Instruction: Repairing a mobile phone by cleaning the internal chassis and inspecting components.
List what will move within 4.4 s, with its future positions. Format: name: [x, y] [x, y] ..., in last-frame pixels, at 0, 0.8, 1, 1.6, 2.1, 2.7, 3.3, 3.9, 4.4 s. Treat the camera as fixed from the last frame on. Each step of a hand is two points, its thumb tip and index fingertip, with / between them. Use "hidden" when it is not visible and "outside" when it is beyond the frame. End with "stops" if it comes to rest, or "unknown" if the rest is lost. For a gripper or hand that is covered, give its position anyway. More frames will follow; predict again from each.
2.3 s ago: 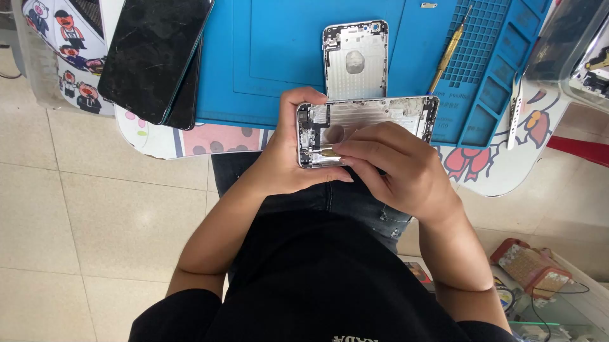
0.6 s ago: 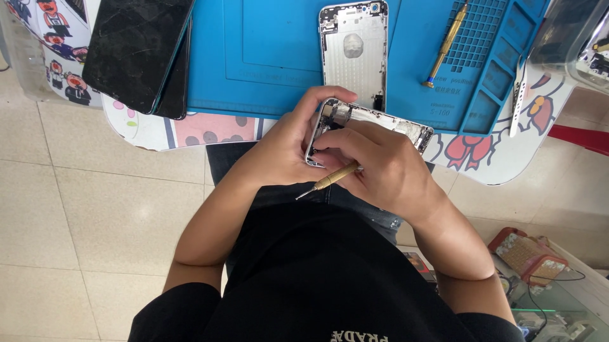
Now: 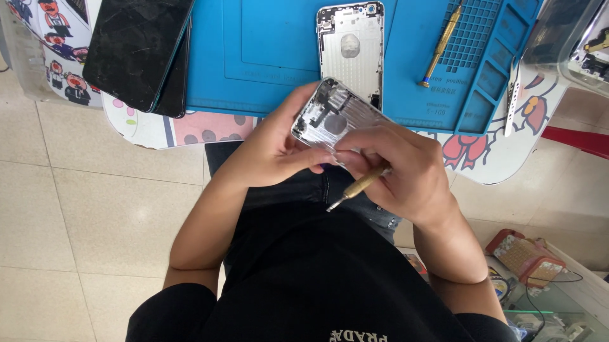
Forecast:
silver phone chassis with ribbed, worn interior: [350, 125] [339, 124] [339, 126] [339, 129] [315, 119] [269, 78] [275, 78] [283, 73] [283, 73]
gold precision screwdriver with dark cap: [364, 181] [337, 127] [335, 101] [342, 92] [405, 82] [399, 83] [367, 83] [354, 89] [354, 92]
small black flex cable: hidden hidden hidden hidden [360, 104] [366, 85] hidden hidden hidden
left hand: [327, 152]/[323, 82] [321, 145]/[326, 110] [322, 145]/[327, 114] [325, 145]/[331, 94] [298, 109]/[300, 74] [254, 43]/[231, 4] [265, 40]/outside [332, 91]/[323, 68] [328, 88]/[320, 77]
right hand: [341, 153]/[347, 144] [311, 113]/[317, 98] [313, 102]/[323, 96] [318, 99]/[328, 94] [365, 93]/[372, 95] [368, 92]/[371, 92] [348, 85]/[358, 79] [345, 92]/[348, 81] [345, 93]/[348, 82]

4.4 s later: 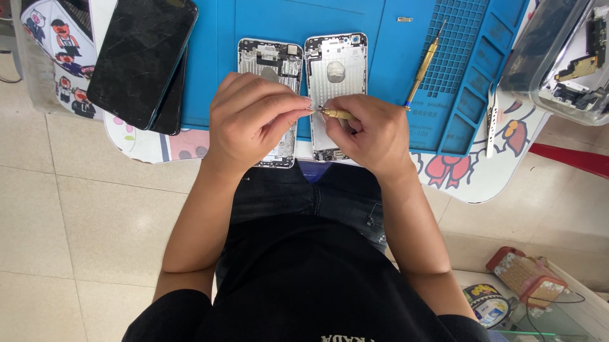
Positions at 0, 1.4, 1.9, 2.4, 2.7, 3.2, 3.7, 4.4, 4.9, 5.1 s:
gold precision screwdriver with dark cap: [339, 115] [340, 115] [381, 132] [430, 219] [423, 217] [405, 214] [400, 210] stops
left hand: [312, 112]/[303, 103] [301, 117]/[295, 114] [337, 140]/[333, 139] [377, 196]/[369, 191] [372, 200]/[361, 194] [353, 182]/[346, 187] [354, 181]/[345, 190] [360, 196]/[351, 186] [358, 198]/[353, 192] [354, 201]/[349, 192]
right hand: [331, 115]/[333, 106] [326, 118]/[333, 108] [371, 133]/[379, 122] [418, 222]/[426, 213] [414, 219]/[424, 210] [391, 213]/[401, 202] [386, 208]/[394, 199] [392, 204]/[397, 197] [389, 205]/[394, 197] [388, 204]/[390, 197]

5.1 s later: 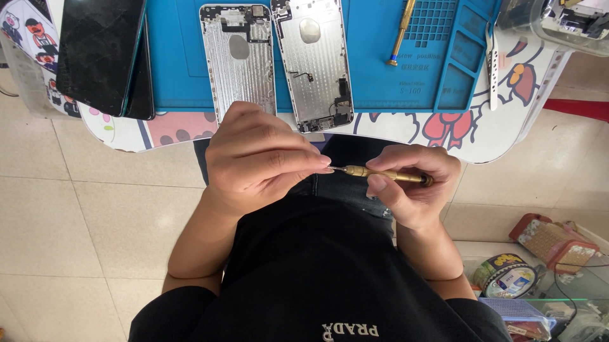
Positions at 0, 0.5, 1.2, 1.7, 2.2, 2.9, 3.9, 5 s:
gold precision screwdriver with dark cap: [386, 175] [384, 178] [383, 176] [396, 148] [399, 79] [388, 78] [409, 98] [409, 98]
small black flex cable: [303, 75] [303, 75] [303, 75] [303, 75] [303, 75] [303, 75] [298, 76] [307, 162]
left hand: [331, 171]/[323, 161] [329, 175]/[320, 171] [330, 175]/[321, 169] [312, 162]/[300, 130] [310, 146]/[308, 130] [283, 135]/[281, 125] [285, 124]/[284, 113] [304, 153]/[307, 155]
right hand: [376, 174]/[379, 165] [374, 179]/[375, 171] [375, 176]/[375, 167] [397, 147]/[391, 137] [397, 84]/[402, 78] [377, 87]/[390, 73] [316, 85]/[321, 72] [311, 152]/[313, 138]

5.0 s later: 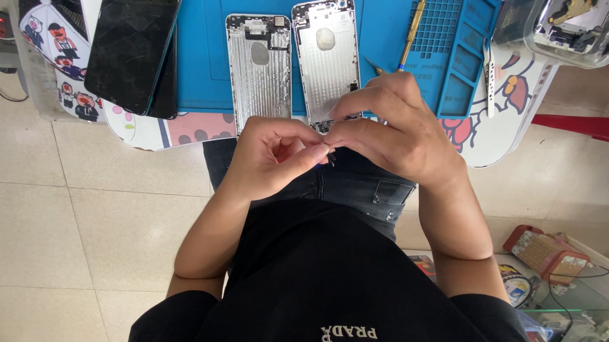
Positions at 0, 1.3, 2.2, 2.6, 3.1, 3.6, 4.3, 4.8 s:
silver phone chassis with speaker and charging port parts: [327, 65] [327, 65] [325, 54] [328, 58] [332, 61] [336, 95] [341, 130] [344, 136]
small black flex cable: [329, 155] [336, 47] [321, 22] [320, 23] [319, 25] [319, 52] [316, 84] [324, 88]
left hand: [321, 150]/[324, 153] [326, 140]/[327, 139] [333, 165]/[304, 114] [325, 155]/[315, 117] [328, 127]/[316, 84] [330, 132]/[316, 90] [332, 173]/[317, 118] [332, 181]/[320, 126]
right hand: [330, 148]/[334, 134] [342, 37]/[350, 35] [324, 6]/outside [320, 6]/[330, 4] [325, 14]/[331, 12] [321, 41]/[331, 40] [320, 76]/[327, 69] [328, 73]/[339, 70]

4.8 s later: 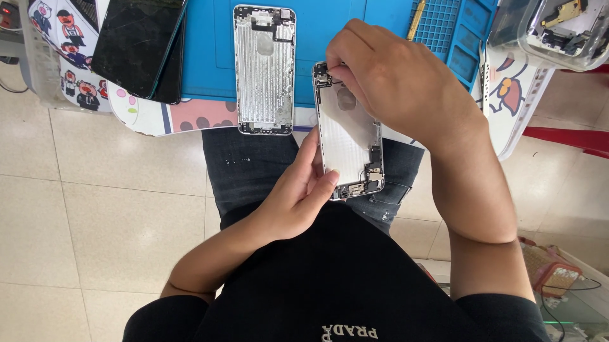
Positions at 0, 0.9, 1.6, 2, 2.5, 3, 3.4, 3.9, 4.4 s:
silver phone chassis with speaker and charging port parts: [349, 131] [358, 147] [365, 163] [355, 140] [365, 187] [375, 207] [376, 204] [376, 203] [386, 203]
small black flex cable: [334, 81] [340, 92] [351, 104] [344, 82] [351, 135] [350, 154] [347, 154] [347, 153] [356, 142]
left hand: [335, 176]/[325, 123] [342, 200]/[325, 128] [345, 216]/[331, 137] [336, 181]/[306, 106] [323, 141]/[332, 106] [323, 149]/[331, 140] [328, 145]/[334, 137] [324, 146]/[334, 135] [337, 143]/[356, 99]
right hand: [338, 68]/[349, 65] [353, 83]/[346, 69] [366, 91]/[351, 88] [382, 139]/[385, 65] [397, 173]/[404, 112] [397, 188]/[397, 123] [399, 186]/[395, 123] [398, 184]/[394, 123] [407, 168]/[402, 110]

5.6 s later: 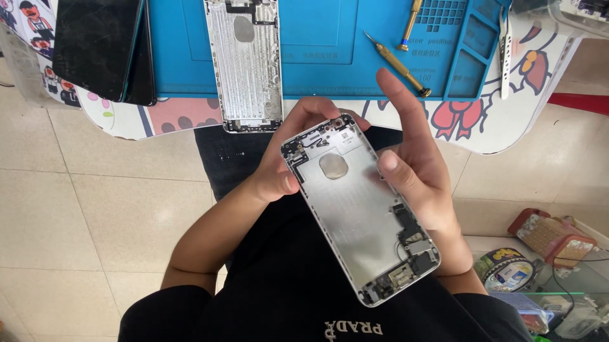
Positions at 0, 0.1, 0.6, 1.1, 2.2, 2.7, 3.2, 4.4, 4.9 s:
silver phone chassis with speaker and charging port parts: [360, 209] [341, 207] [338, 247] [337, 249] [340, 249] [338, 249] [335, 248] [313, 189] [330, 178]
gold precision screwdriver with dark cap: [400, 67] [400, 67] [400, 67] [400, 67] [400, 67] [400, 67] [400, 67] [395, 69] [379, 154]
small black flex cable: [315, 144] [312, 144] [307, 170] [307, 171] [309, 170] [307, 171] [308, 171] [277, 140] [289, 152]
left hand: [291, 183]/[338, 111] [284, 181]/[337, 119] [277, 197]/[360, 148] [275, 200]/[358, 152] [276, 202]/[360, 150] [276, 203]/[358, 150] [278, 206]/[358, 150] [255, 175]/[314, 96] [283, 201]/[320, 106]
right hand: [378, 155]/[390, 82] [395, 151]/[396, 96] [342, 253]/[321, 176] [342, 258]/[321, 175] [347, 262]/[323, 171] [340, 264]/[322, 173] [332, 256]/[323, 168] [402, 76]/[406, 67] [398, 153]/[397, 144]

